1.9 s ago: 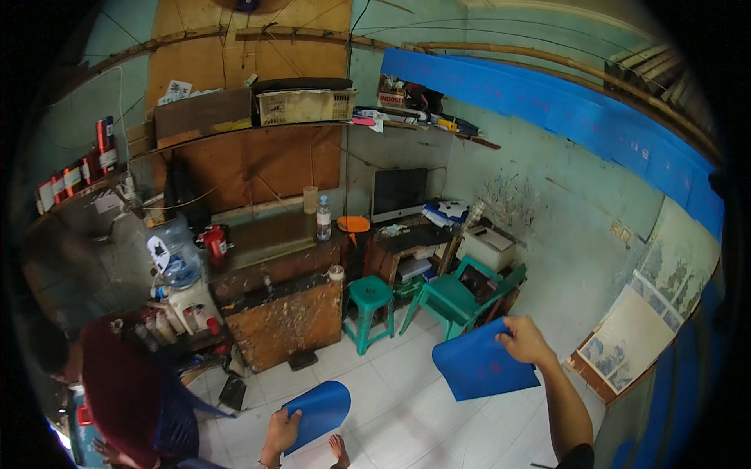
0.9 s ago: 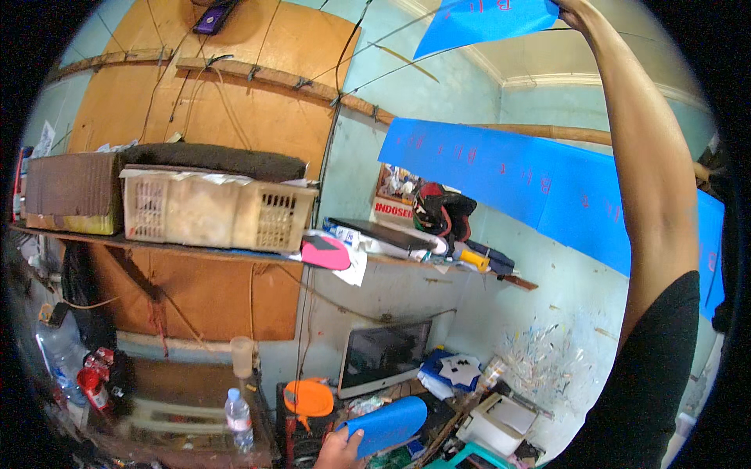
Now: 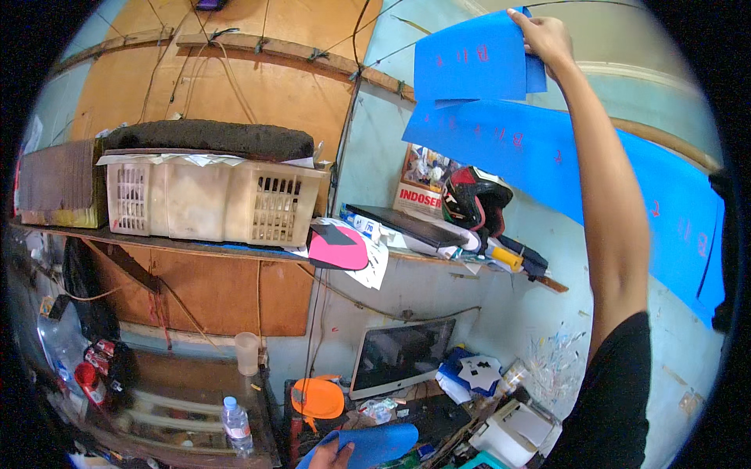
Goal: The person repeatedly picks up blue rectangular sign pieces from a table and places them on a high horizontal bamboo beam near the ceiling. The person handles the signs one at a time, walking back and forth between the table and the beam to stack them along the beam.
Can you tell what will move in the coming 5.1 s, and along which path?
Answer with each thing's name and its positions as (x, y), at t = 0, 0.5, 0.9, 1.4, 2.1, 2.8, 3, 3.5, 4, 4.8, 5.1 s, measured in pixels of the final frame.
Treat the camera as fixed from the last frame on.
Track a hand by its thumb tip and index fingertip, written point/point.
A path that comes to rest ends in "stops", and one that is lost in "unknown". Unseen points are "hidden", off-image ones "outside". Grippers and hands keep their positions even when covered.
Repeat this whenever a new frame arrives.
blue sheet with red print: (473, 61) (455, 43) stops
blue sheet with red print: (370, 447) outside outside outside (578, 48) hidden hidden hidden hidden hidden hidden
left hand: (355, 444)/(356, 438) outside outside outside/(326, 458) outside/(350, 468) unknown
right hand: (515, 17)/(526, 30) outside outside/(421, 467) unknown

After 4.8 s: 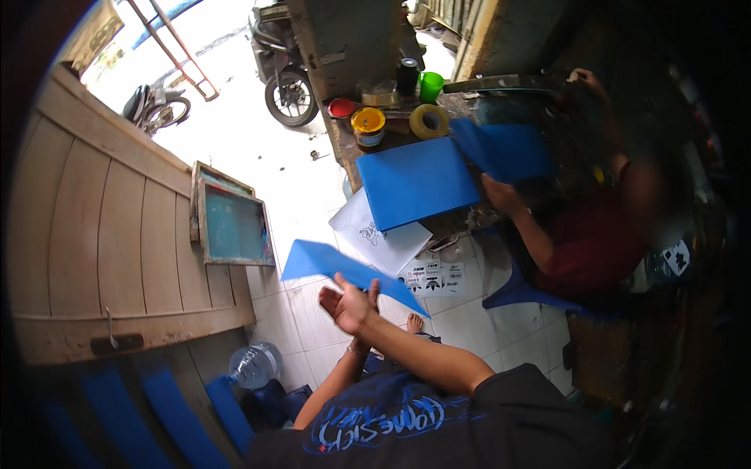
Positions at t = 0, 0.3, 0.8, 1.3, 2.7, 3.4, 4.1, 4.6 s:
blue sheet with red print: (346, 272) (296, 289) (290, 314) (248, 283) (491, 353) (589, 396) (619, 409) (636, 415)
blue sheet with red print: hidden (420, 175) (405, 192) (410, 194) outside outside hidden hidden
left hand: (387, 305)/(379, 289) (309, 302)/(314, 296) (260, 329)/(264, 324) (232, 312)/(235, 310) (492, 379)/(498, 371) (607, 413)/(603, 411) (631, 415)/(631, 414) (644, 431)/(643, 429)
right hand: (337, 274)/(327, 283) (286, 311)/(274, 325) (401, 187)/(393, 178) (406, 179)/(396, 173) outside outside unknown

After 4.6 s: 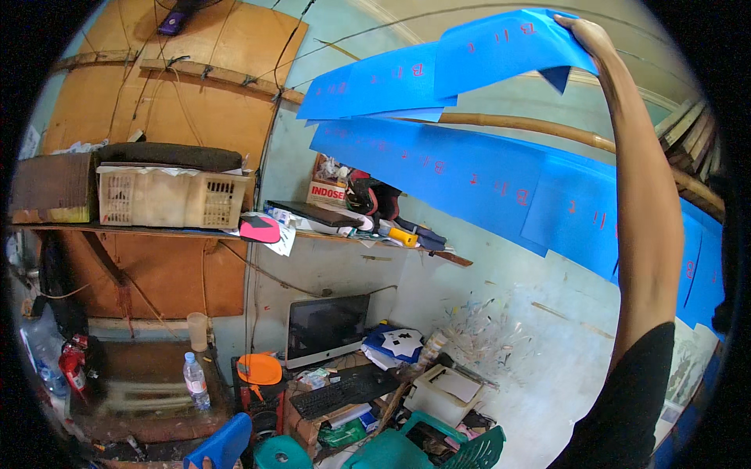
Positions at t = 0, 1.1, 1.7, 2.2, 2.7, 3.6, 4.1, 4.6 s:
blue sheet with red print: (221, 443) outside (496, 345) (590, 76) (601, 105) hidden hidden hidden
blue sheet with red print: (507, 53) (504, 84) (504, 84) (504, 84) (504, 84) hidden hidden hidden
left hand: (207, 460)/(208, 457) outside outside outside outside unknown
right hand: (552, 14)/(551, 24) outside (578, 226)/(580, 240) (646, 64)/(641, 69) (671, 120)/(674, 115) unknown

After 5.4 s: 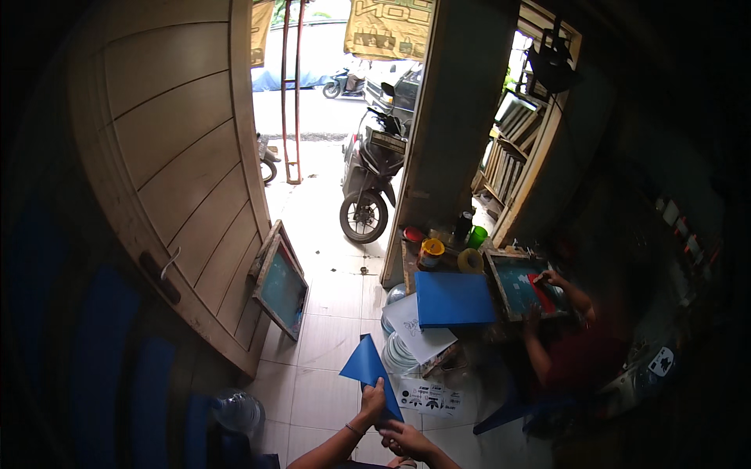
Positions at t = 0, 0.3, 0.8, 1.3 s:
blue sheet with red print: (370, 373) (429, 348) (386, 388) (383, 385)
left hand: (380, 376)/(381, 388) (415, 375)/(416, 378) (347, 351)/(366, 356) (343, 366)/(353, 368)
right hand: (382, 431)/(376, 432) (443, 384)/(454, 369) (448, 381)/(442, 376) (440, 372)/(436, 372)

